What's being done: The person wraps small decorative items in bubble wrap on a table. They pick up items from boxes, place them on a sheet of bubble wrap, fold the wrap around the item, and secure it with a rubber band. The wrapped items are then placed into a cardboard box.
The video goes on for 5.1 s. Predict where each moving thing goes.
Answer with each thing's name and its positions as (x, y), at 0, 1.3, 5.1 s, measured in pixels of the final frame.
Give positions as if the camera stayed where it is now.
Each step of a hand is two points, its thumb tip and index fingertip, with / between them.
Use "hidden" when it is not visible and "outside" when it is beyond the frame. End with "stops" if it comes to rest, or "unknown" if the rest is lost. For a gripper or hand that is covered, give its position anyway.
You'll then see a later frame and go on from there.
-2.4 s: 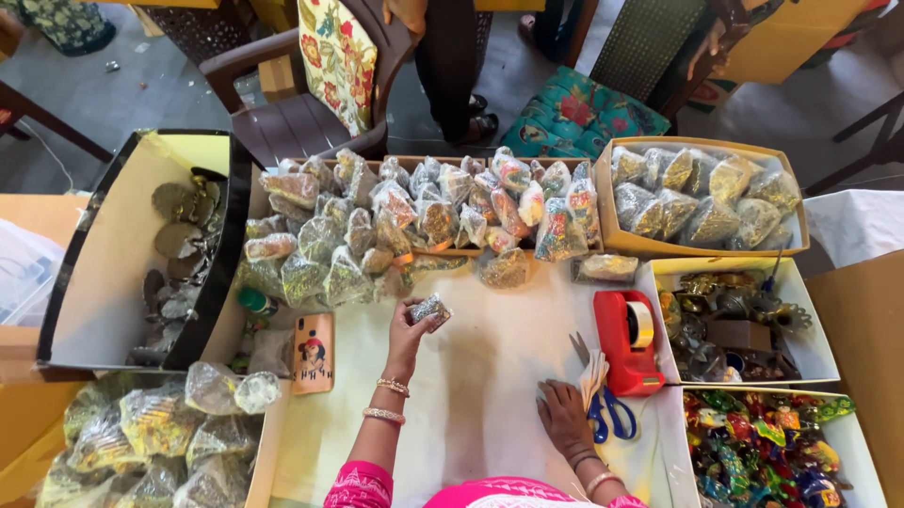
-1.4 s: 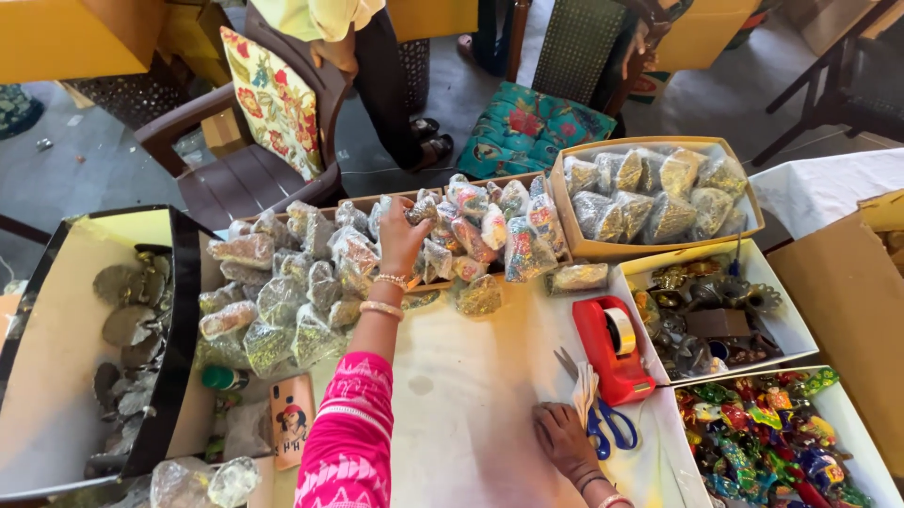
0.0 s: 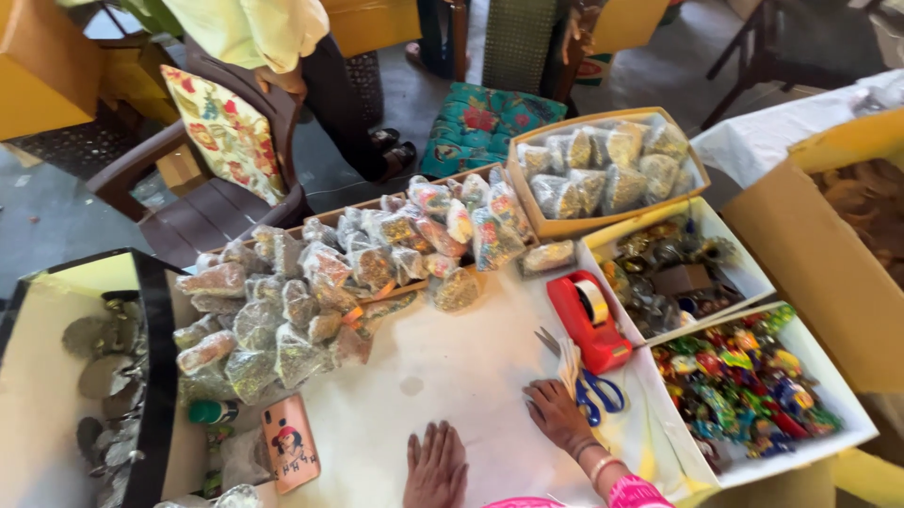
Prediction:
left hand: (466, 468)/(449, 429) (459, 482)/(442, 437) (467, 422)/(461, 408)
right hand: (530, 406)/(527, 390) (557, 406)/(555, 393) outside

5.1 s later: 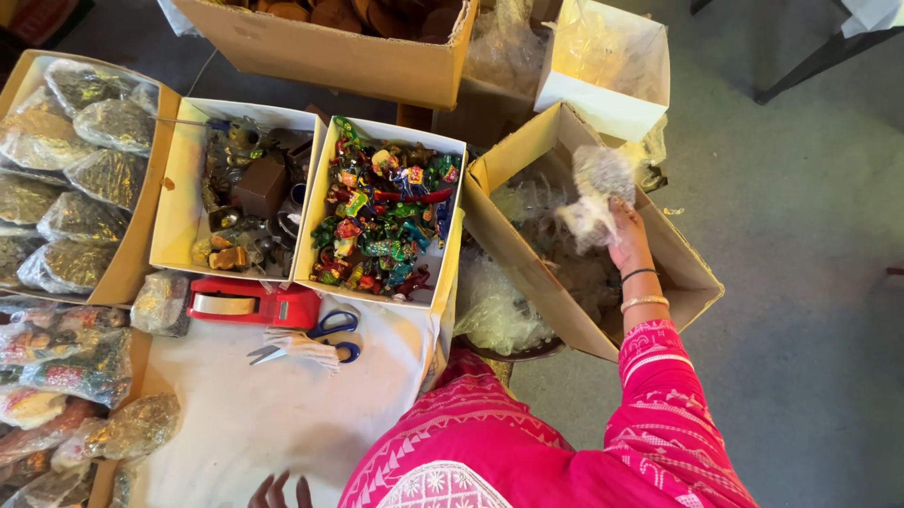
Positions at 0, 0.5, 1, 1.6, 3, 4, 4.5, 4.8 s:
blue-handled scissors: (311, 337) (311, 337) (311, 337) (311, 337) (311, 337) (376, 399) (358, 399) (362, 396)
clear bubble wrap sheet: (605, 175) (593, 245) (578, 250) (442, 249) (288, 413) (291, 404) stops
left hand: (295, 469)/(280, 467) (401, 331)/(403, 318) (560, 285)/(570, 250) (426, 279)/(434, 266) (308, 454)/(307, 440) (305, 436)/(274, 422) (313, 430)/(285, 410) (314, 428)/(290, 406)
right hand: (612, 200)/(609, 198) (599, 223)/(602, 207) (580, 238)/(584, 225) (556, 234)/(555, 215) (370, 373)/(340, 352) (386, 426)/(398, 391) (363, 432)/(381, 389) (367, 429)/(386, 387)

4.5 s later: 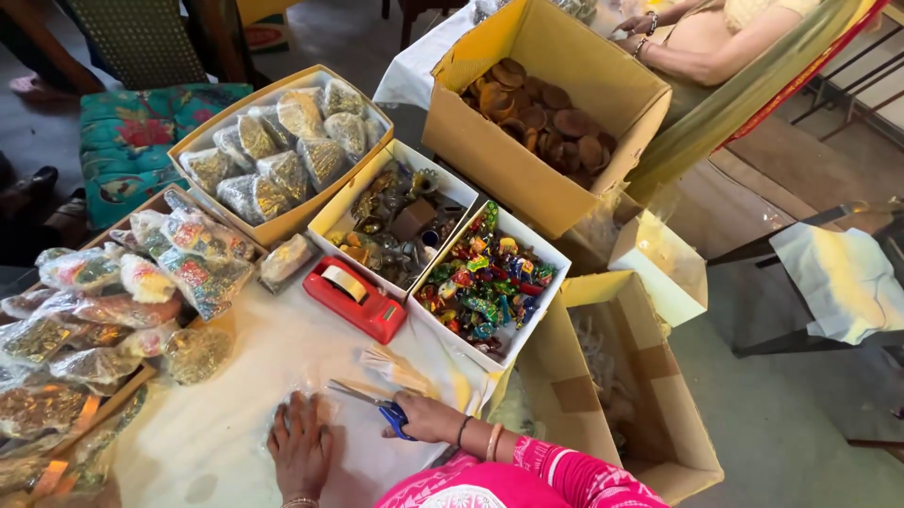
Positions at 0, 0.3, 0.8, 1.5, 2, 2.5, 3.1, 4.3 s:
blue-handled scissors: (384, 406) (387, 406) (387, 402) (410, 433) (380, 430) (373, 432) (370, 424) (341, 406)
clear bubble wrap sheet: (316, 395) (316, 395) (316, 395) (316, 395) (308, 397) (300, 401) (293, 408) (267, 438)
right hand: (382, 436)/(402, 409) (386, 435)/(406, 409) (385, 431)/(405, 406) (413, 448)/(423, 445) (390, 441)/(392, 442) (380, 441)/(392, 442) (377, 427)/(388, 431) (344, 418)/(368, 403)

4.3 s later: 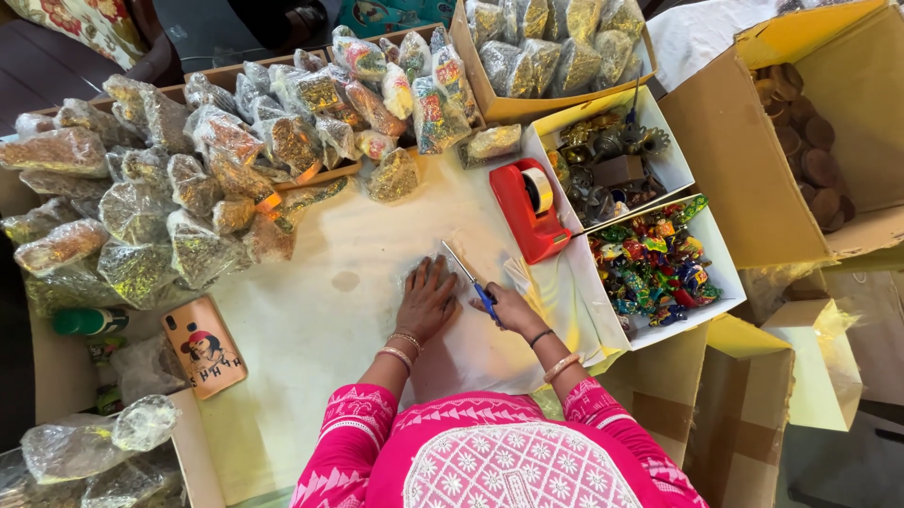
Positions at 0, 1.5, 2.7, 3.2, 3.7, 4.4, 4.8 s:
blue-handled scissors: (479, 289) (506, 273) stops
left hand: (453, 299)/(453, 276) (449, 302)/(445, 271) (421, 313)/(428, 286) (425, 315)/(435, 289) (427, 320)/(433, 289) stops
right hand: (470, 301)/(487, 303) (684, 270)/(686, 273) (693, 390)/(705, 391) (735, 352)/(736, 357) (667, 270)/(668, 273) (603, 207)/(606, 202) (546, 177)/(537, 160)

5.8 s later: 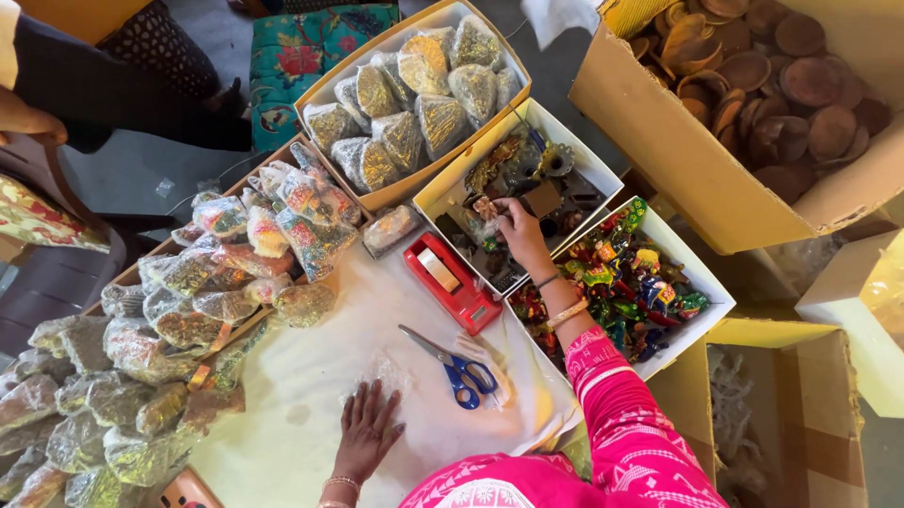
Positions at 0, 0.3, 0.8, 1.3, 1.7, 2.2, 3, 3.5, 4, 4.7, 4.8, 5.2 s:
clear bubble wrap sheet: (383, 378) (383, 378) (383, 378) (383, 378) (383, 378) (383, 378) (388, 384) (396, 388) (400, 390) (398, 383) stops
small tan figurine: (484, 209) (485, 213) (505, 207) (512, 202) (531, 198) (536, 218) (381, 396) (389, 393) (395, 399) stops
left hand: (401, 426)/(395, 390) (399, 425)/(393, 390) (386, 415)/(373, 388) (390, 411)/(375, 389) (393, 412)/(378, 391) (392, 411)/(375, 390) (399, 411)/(375, 387) (400, 413)/(373, 386) (385, 402)/(370, 393) (404, 405)/(405, 394) (409, 413)/(409, 396) (384, 433)/(388, 410)
right hand: (497, 220)/(495, 203) (497, 223)/(495, 201) (509, 208)/(509, 199) (524, 206)/(523, 196) (539, 202)/(542, 192) (546, 221)/(547, 214) (399, 402)/(386, 392) (408, 399)/(399, 382) (414, 403)/(401, 384) (415, 402)/(395, 384) (416, 401)/(394, 385) (412, 401)/(401, 392)

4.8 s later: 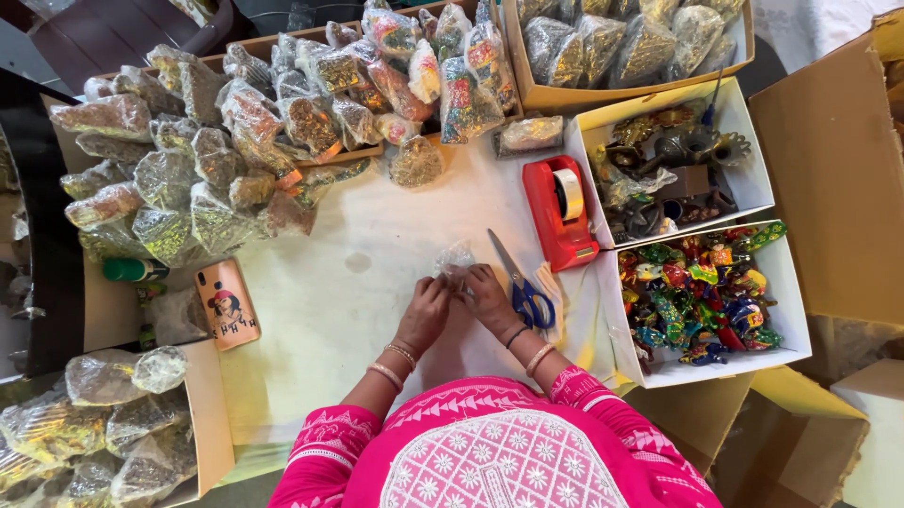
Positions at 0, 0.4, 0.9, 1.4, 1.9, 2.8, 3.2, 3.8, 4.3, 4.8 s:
clear bubble wrap sheet: (453, 270) (450, 269) (451, 270) (455, 267) (455, 268) (455, 271) (460, 272) (459, 276) (470, 279) (459, 274)
left hand: (444, 302)/(451, 287) (414, 308)/(428, 290) (431, 296)/(440, 286) (446, 273)/(447, 267) (448, 271)/(449, 266) (440, 261)/(441, 258) (445, 275)/(450, 275) (449, 282)/(457, 271) (445, 290)/(459, 284) (444, 289)/(459, 281)
right hand: (459, 294)/(449, 269) (456, 292)/(451, 279) (456, 293)/(453, 280) (460, 291)/(458, 279) (460, 272)/(467, 269) (464, 278)/(459, 266) (466, 273)/(462, 257) (469, 283)/(462, 276) (487, 286)/(485, 263) (468, 277)/(466, 272)

